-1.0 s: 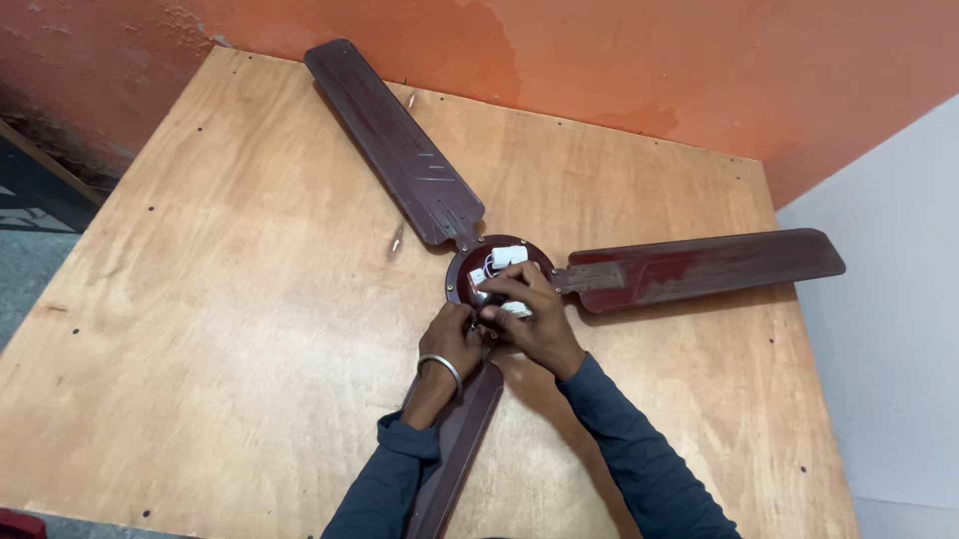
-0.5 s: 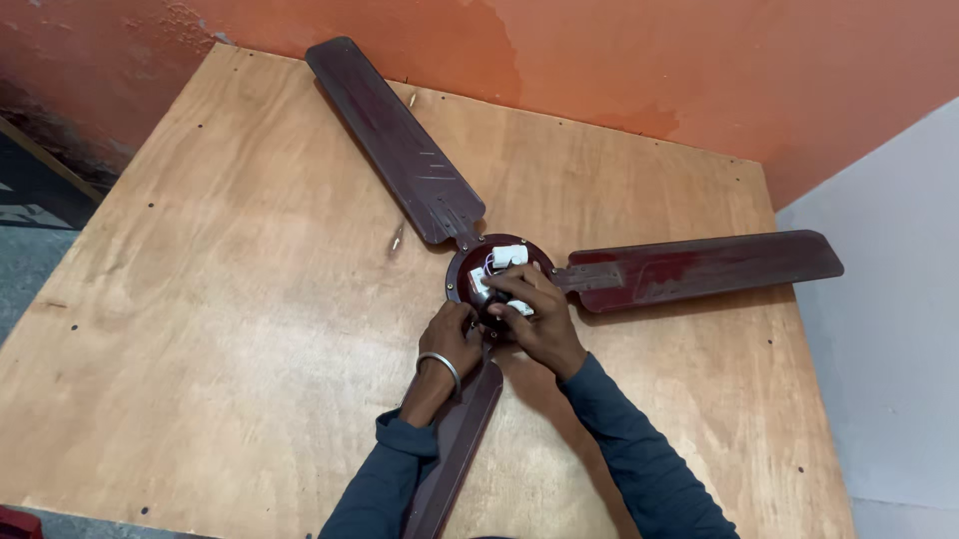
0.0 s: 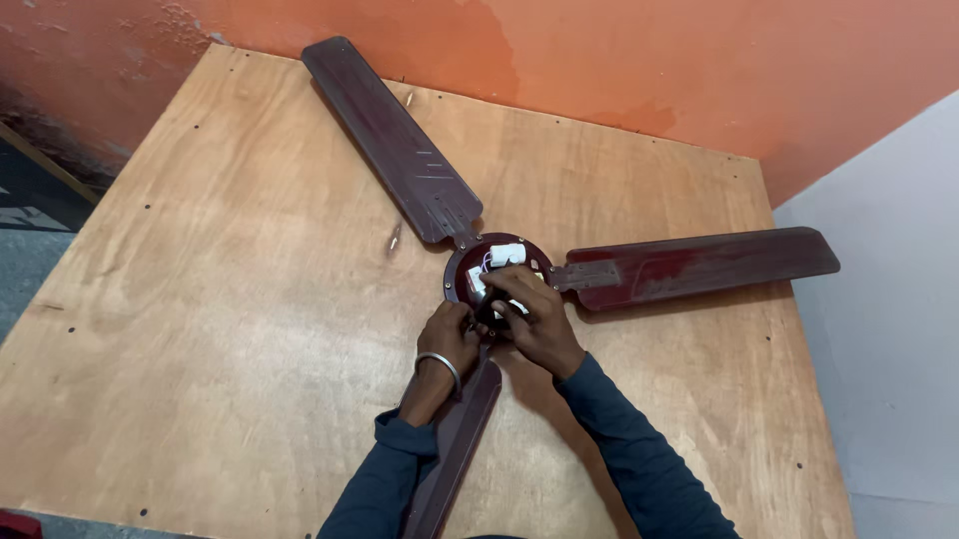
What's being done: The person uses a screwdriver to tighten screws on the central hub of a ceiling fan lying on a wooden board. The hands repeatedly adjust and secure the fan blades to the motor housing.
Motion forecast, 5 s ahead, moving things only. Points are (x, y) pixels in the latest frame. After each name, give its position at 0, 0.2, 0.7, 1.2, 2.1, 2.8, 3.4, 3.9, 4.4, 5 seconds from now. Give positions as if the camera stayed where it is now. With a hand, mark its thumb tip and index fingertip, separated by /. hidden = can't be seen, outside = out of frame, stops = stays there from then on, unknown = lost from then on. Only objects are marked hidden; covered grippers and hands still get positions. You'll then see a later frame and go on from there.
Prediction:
black-handled screwdriver: (487, 305) (496, 299) (529, 298) (522, 302) (513, 298) (512, 301) (507, 308) (515, 303) (506, 309) (497, 306)
left hand: (479, 328)/(469, 318) (482, 326)/(471, 320) (469, 312)/(461, 311) (453, 318)/(452, 307) (474, 352)/(445, 330) (490, 350)/(461, 340) (491, 348)/(463, 338) (492, 350)/(461, 335) (491, 339)/(487, 324) (493, 337)/(486, 324)
right hand: (498, 304)/(483, 276) (506, 298)/(498, 270) (527, 304)/(528, 275) (519, 304)/(522, 277) (499, 309)/(506, 279) (496, 307)/(506, 280) (519, 312)/(493, 285) (505, 309)/(504, 277) (529, 306)/(504, 282) (512, 311)/(495, 282)

